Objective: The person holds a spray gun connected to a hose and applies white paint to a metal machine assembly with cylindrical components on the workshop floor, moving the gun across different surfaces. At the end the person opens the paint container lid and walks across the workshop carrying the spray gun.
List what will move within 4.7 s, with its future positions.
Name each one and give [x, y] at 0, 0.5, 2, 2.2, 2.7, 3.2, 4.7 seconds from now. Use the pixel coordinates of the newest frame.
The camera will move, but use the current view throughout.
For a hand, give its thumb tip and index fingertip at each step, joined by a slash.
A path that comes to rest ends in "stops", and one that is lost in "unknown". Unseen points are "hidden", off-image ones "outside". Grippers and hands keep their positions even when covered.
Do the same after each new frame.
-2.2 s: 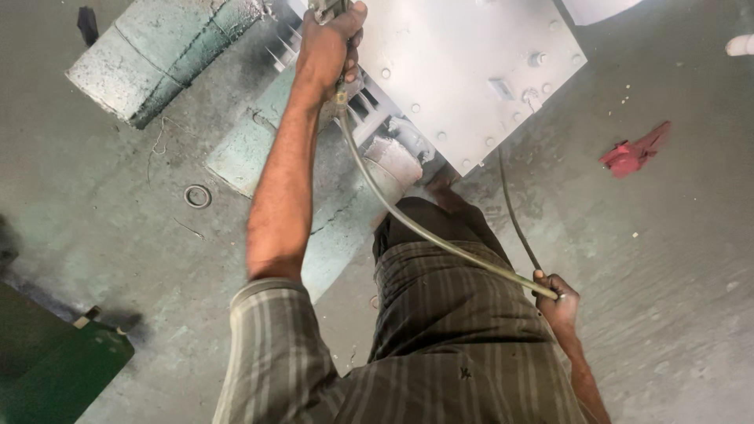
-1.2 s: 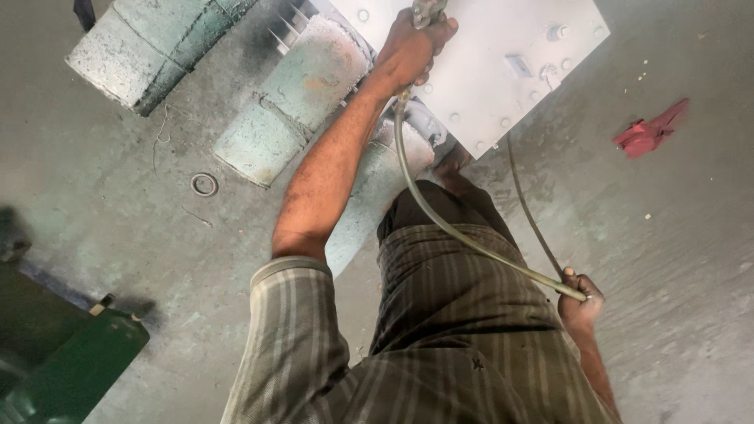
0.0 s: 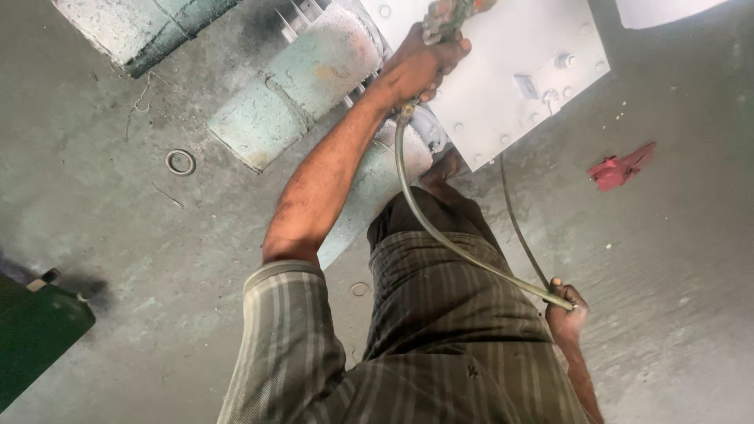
spray gun with orange-green paint cup: [448, 16] [509, 29] outside outside outside outside outside
long air hose: [455, 247] [465, 255] [396, 212] [388, 217] [385, 204] [383, 208] [400, 191]
left hand: [471, 44]/[458, 51] [502, 70]/[487, 69] outside outside outside outside outside
right hand: [555, 268]/[548, 290] [558, 273]/[548, 295] [505, 268]/[502, 276] [503, 268]/[502, 272] [506, 263]/[504, 269] [508, 260]/[508, 266] [508, 252]/[507, 261]

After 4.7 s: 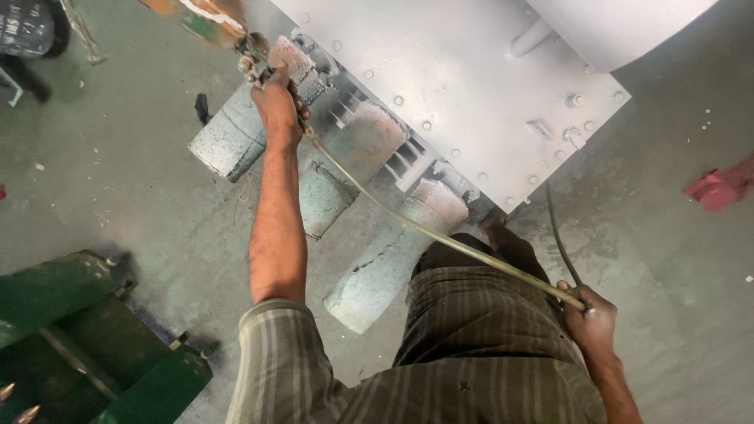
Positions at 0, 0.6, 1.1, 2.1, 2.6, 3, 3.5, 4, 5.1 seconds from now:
spray gun with orange-green paint cup: [238, 38] [282, 61] [301, 69] outside outside outside outside outside outside
long air hose: [445, 240] [455, 271] [459, 281] [443, 247] [442, 233] [438, 232] [443, 214] [443, 210] [443, 203]
left hand: [281, 65]/[284, 81] [325, 105]/[326, 117] [342, 114]/[341, 124] [319, 45]/[318, 54] [302, 22]/[303, 38] [301, 13]/[300, 28] outside outside outside
right hand: [565, 290]/[568, 300] [592, 296]/[595, 311] [596, 301]/[596, 320] [568, 297]/[565, 296] [557, 287]/[561, 298] [559, 283]/[562, 291] [563, 277]/[567, 288] [561, 278]/[565, 286] [564, 272]/[571, 289]

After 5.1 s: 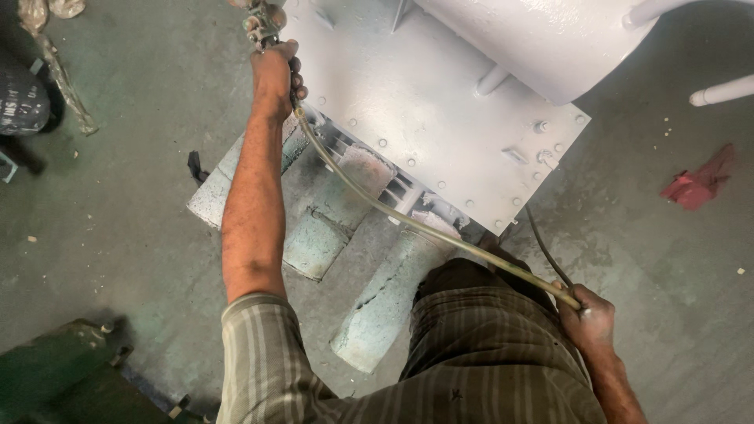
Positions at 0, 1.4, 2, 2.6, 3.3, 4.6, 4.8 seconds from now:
spray gun with orange-green paint cup: [262, 21] [341, 54] [370, 27] [307, 17] [320, 60] [377, 118] [369, 111]
long air hose: [436, 233] [491, 260] [542, 234] [483, 222] [484, 292] [490, 318] [495, 313]
left hand: [292, 42]/[294, 51] [373, 83]/[365, 88] [397, 32]/[390, 46] [338, 20]/[341, 29] [361, 115]/[359, 123] [398, 173]/[395, 178] [396, 164]/[394, 174]
right hand: [559, 288]/[568, 304] [617, 305]/[614, 322] [644, 291]/[642, 304] [611, 299]/[612, 309] [617, 304]/[623, 328] [618, 306]/[627, 331] [628, 306]/[635, 329]

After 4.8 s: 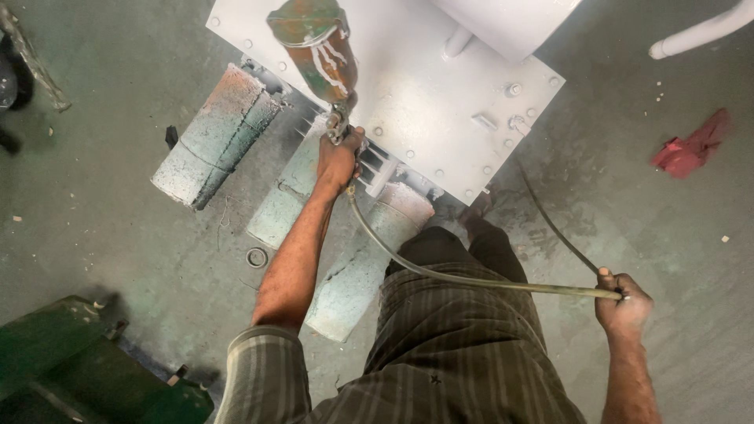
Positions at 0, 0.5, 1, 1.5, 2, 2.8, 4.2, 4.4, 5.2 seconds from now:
spray gun with orange-green paint cup: [328, 73] [319, 111] [367, 154] [349, 158] [326, 152] [324, 128] [561, 199] [676, 200] outside
long air hose: [471, 281] [490, 290] [572, 266] [598, 203] [595, 158] [590, 142] [714, 130] [747, 115] outside
left hand: [360, 131]/[359, 142] [361, 164]/[357, 168] [420, 187]/[421, 199] [411, 173]/[412, 179] [382, 151]/[390, 158] [380, 134]/[391, 144] [614, 172]/[611, 178] [733, 141]/[686, 143] outside
right hand: [600, 272]/[607, 294] [626, 258]/[632, 279] [731, 222]/[737, 239] outside [749, 104]/outside [751, 88]/outside outside outside outside

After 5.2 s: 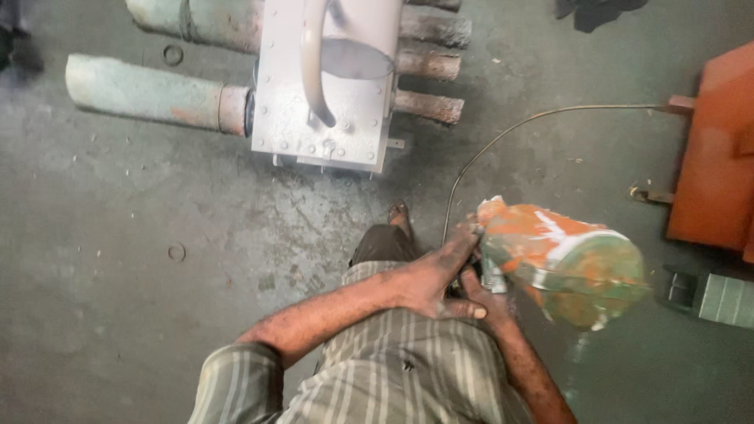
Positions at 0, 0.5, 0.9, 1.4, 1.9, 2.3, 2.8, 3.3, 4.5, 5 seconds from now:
spray gun with orange-green paint cup: [544, 259] [637, 176] [661, 172] [671, 157] [656, 143] [673, 107] outside outside [490, 3] [490, 25]
long air hose: [495, 139] [491, 99] [508, 108] [514, 101] [514, 90] [548, 67] [612, 63] outside [539, 18] [553, 44]
left hand: [479, 318]/[481, 225] [382, 198]/[389, 193] [384, 159]/[384, 163] [372, 140]/[382, 145] [390, 127]/[389, 139] [420, 226]/[408, 235] [481, 192]/[468, 198] [513, 191]/[513, 205] [541, 334]/[551, 335] [513, 325]/[513, 328]
right hand: [467, 267]/[472, 246] [540, 213]/[547, 193] [596, 223]/[591, 202] [607, 212]/[599, 179] [590, 202]/[593, 169] [612, 172]/[623, 167] [541, 7]/outside outside [468, 23]/[451, 16] [470, 53]/[454, 48]

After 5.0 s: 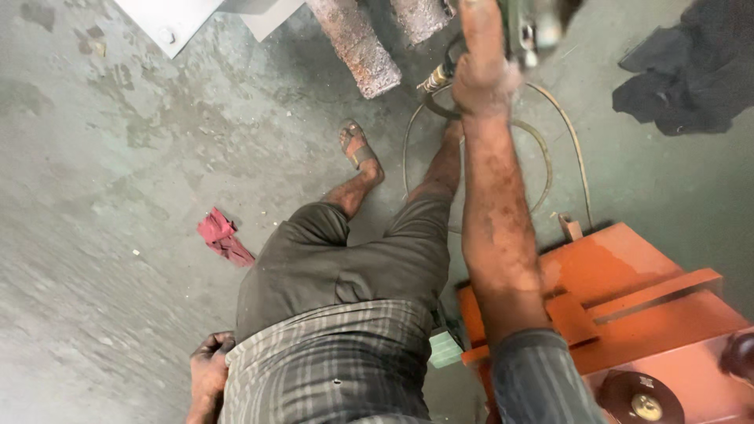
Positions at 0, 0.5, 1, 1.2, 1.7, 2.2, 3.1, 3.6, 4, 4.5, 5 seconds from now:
spray gun with orange-green paint cup: [530, 26] [431, 50] [479, 48] [456, 28] [294, 163] [263, 100] [121, 159] [196, 123] [556, 141] outside outside
long air hose: [542, 146] [560, 155] [594, 149] [595, 155] [638, 102] [636, 90] [483, 171] [482, 192] [521, 241] [714, 263] [697, 274]
left hand: [235, 326]/[239, 324] [236, 322]/[238, 320] [234, 325]/[237, 324] [236, 320]/[237, 320] [271, 318]/[269, 318] [268, 343]/[268, 343] [136, 292]/[143, 294] [135, 285]/[144, 287] [156, 256]/[165, 264] [424, 255]/[404, 188] [679, 212]/[681, 124]
right hand: [474, 31]/outside [406, 75]/[406, 62] [437, 67]/[433, 55] [426, 56]/[425, 42] [375, 136]/[379, 78] [361, 160]/[346, 63] [232, 181]/[254, 133] [256, 160]/[274, 123] [407, 157]/[400, 153] [648, 172]/[722, 127] outside

